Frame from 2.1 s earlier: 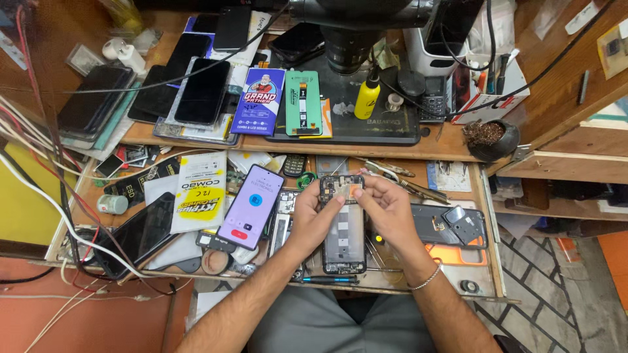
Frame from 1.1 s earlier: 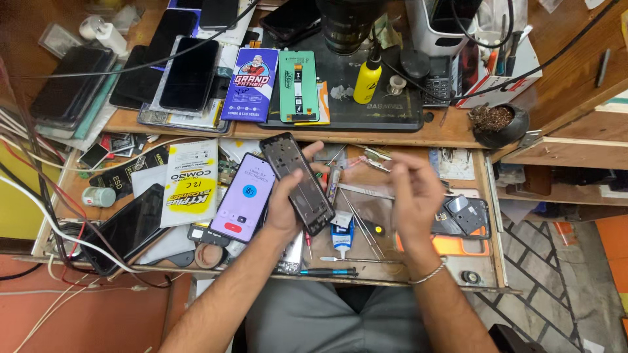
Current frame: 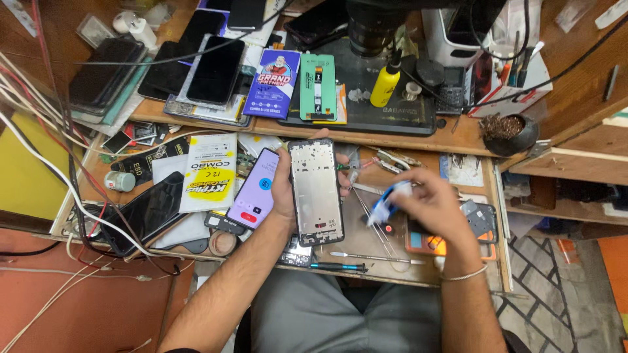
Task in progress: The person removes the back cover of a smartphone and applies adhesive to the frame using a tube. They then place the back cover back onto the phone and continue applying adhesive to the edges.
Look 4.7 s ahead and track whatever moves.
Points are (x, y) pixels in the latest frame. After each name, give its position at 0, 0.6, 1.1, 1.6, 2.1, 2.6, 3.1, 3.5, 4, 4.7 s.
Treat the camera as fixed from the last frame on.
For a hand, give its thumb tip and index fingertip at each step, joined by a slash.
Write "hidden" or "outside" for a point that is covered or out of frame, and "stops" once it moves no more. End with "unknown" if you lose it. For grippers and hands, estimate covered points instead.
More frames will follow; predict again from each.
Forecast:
black and silver smartphone chassis: (316, 192) (337, 213) (337, 216) (343, 224) (359, 228) (355, 214) (359, 214) (353, 201) stops
blue and white adhesive tube: (389, 203) (410, 175) (421, 168) (415, 164) (420, 184) (424, 152) (389, 171) (380, 177) (371, 180) (360, 182)
left hand: (277, 148)/(325, 131) (323, 162)/(359, 157) (308, 158)/(364, 155) (332, 165)/(374, 165) (354, 169)/(391, 177) (348, 177)/(354, 156) (353, 178)/(353, 159) (348, 171)/(350, 168) (345, 176)/(344, 172) (341, 180)/(341, 180)
right hand: (393, 198)/(394, 182) (409, 179)/(410, 172) (423, 179)/(423, 163) (422, 178)/(422, 177) (416, 190)/(431, 184) (426, 160)/(423, 150) (387, 176)/(387, 167) (379, 180)/(379, 169) (375, 188)/(379, 176) (381, 195)/(365, 180)

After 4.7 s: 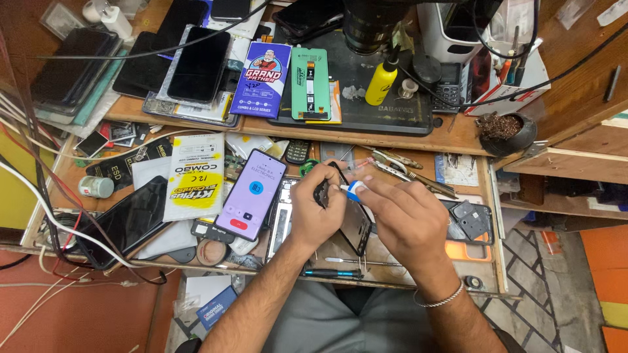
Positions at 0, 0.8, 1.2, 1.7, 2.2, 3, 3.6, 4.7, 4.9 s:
black and silver smartphone chassis: (348, 210) (350, 213) (345, 218) (341, 218) (360, 208) (377, 191) (374, 186) stops
blue and white adhesive tube: (357, 192) (385, 188) (370, 196) (351, 199) (377, 175) (387, 165) (379, 164) stops
left hand: (334, 186)/(335, 186) (327, 188)/(329, 190) (279, 184)/(332, 149) (286, 190)/(343, 157) (362, 196)/(354, 157) (374, 181)/(384, 142) (372, 180)/(383, 138) stops
right hand: (378, 202)/(361, 188) (384, 189)/(384, 178) (358, 195)/(365, 185) (343, 198)/(346, 185) (380, 171)/(376, 162) (379, 164)/(382, 155) (371, 161)/(375, 152) stops

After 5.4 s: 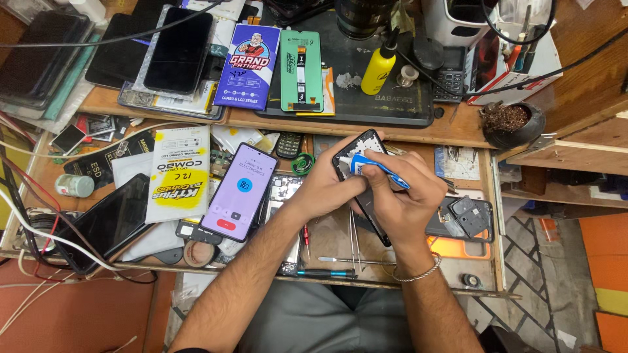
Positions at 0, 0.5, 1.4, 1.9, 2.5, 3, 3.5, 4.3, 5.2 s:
blue and white adhesive tube: (375, 168) (374, 168) (374, 165) (377, 165) (378, 164) (380, 162) (383, 159) (387, 157) (392, 154)
right hand: (364, 163)/(373, 151) (364, 163)/(373, 154) (363, 160)/(369, 151) (365, 157)/(373, 152) (364, 156)/(373, 151) (366, 153)/(374, 149) (371, 151)/(378, 147) (376, 150)/(383, 144) (380, 147)/(388, 142)

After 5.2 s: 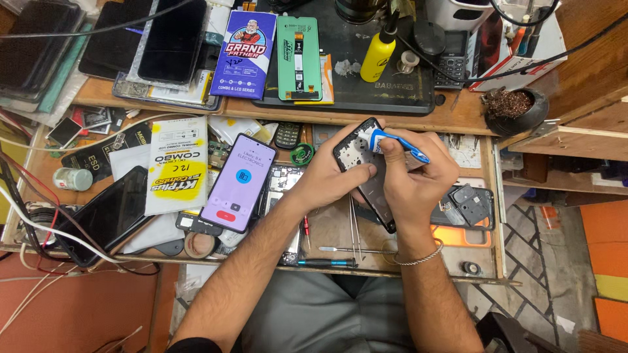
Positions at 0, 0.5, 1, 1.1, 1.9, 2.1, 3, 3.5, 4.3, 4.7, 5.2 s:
black and silver smartphone chassis: (371, 176) (371, 176) (372, 176) (372, 176) (373, 176) (373, 175) (373, 174) (372, 173) (391, 149) (394, 157) (396, 146)
blue and white adhesive tube: (395, 143) (397, 142) (402, 140) (402, 139) (406, 137) (408, 136) (412, 135) (406, 139) (466, 146) (468, 127) (383, 154)
left hand: (373, 170)/(380, 124) (373, 170)/(380, 123) (373, 170)/(378, 123) (373, 170)/(380, 124) (374, 170)/(380, 125) (373, 170)/(379, 126) (373, 169)/(378, 126) (374, 168)/(377, 122) (375, 153)/(361, 102) (366, 161)/(374, 143) (372, 163)/(377, 138)
right hand: (382, 136)/(391, 131) (386, 135)/(392, 130) (389, 131)/(396, 130) (389, 131)/(397, 128) (396, 130)/(403, 125) (398, 129)/(403, 123) (402, 127)/(409, 120) (398, 129)/(410, 120) (490, 140)/(475, 137) (471, 114)/(468, 111) (373, 149)/(378, 137)

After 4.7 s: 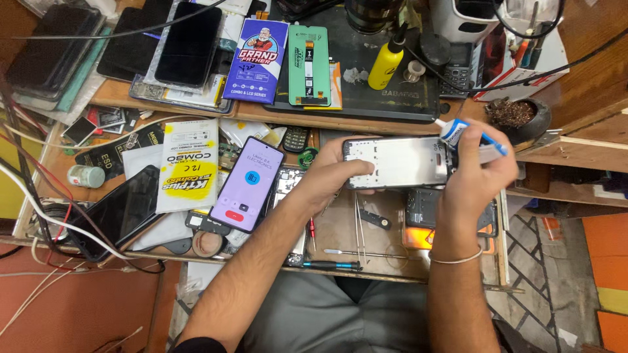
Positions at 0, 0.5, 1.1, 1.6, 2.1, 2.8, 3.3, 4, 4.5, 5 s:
black and silver smartphone chassis: (397, 163) (400, 153) stops
blue and white adhesive tube: (469, 135) (387, 159) (383, 164) (386, 163) (389, 163) (398, 160) (410, 157) (422, 153) (433, 150) (442, 148)
right hand: (473, 123)/(469, 120) (378, 154)/(384, 142) (374, 156)/(380, 148) (376, 154)/(384, 147) (380, 154)/(387, 146) (389, 151)/(396, 143) (400, 146)/(406, 142) (414, 142)/(420, 137) (426, 140)/(433, 134) (434, 138)/(442, 131)

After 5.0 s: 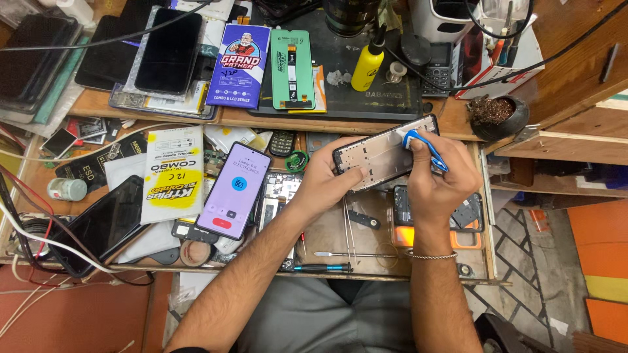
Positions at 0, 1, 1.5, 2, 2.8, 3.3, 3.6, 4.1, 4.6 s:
black and silver smartphone chassis: (388, 154) (387, 155) (386, 155) (388, 155) (388, 154) (388, 155) (388, 155) (383, 147) (382, 189)
blue and white adhesive tube: (424, 147) (438, 145) (444, 143) (452, 140) (460, 139) (461, 139) (462, 141) (479, 147) (438, 139)
left hand: (363, 171)/(367, 143) (365, 172)/(369, 145) (363, 172)/(368, 145) (364, 171)/(369, 144) (363, 171)/(368, 145) (363, 172)/(368, 145) (363, 172)/(367, 144) (358, 167)/(361, 141) (377, 202)/(385, 184)
right hand: (416, 138)/(424, 130) (432, 135)/(439, 129) (439, 132)/(446, 126) (448, 128)/(455, 123) (455, 126)/(465, 121) (456, 126)/(466, 122) (458, 128)/(466, 123) (482, 136)/(479, 129) (455, 130)/(442, 125)

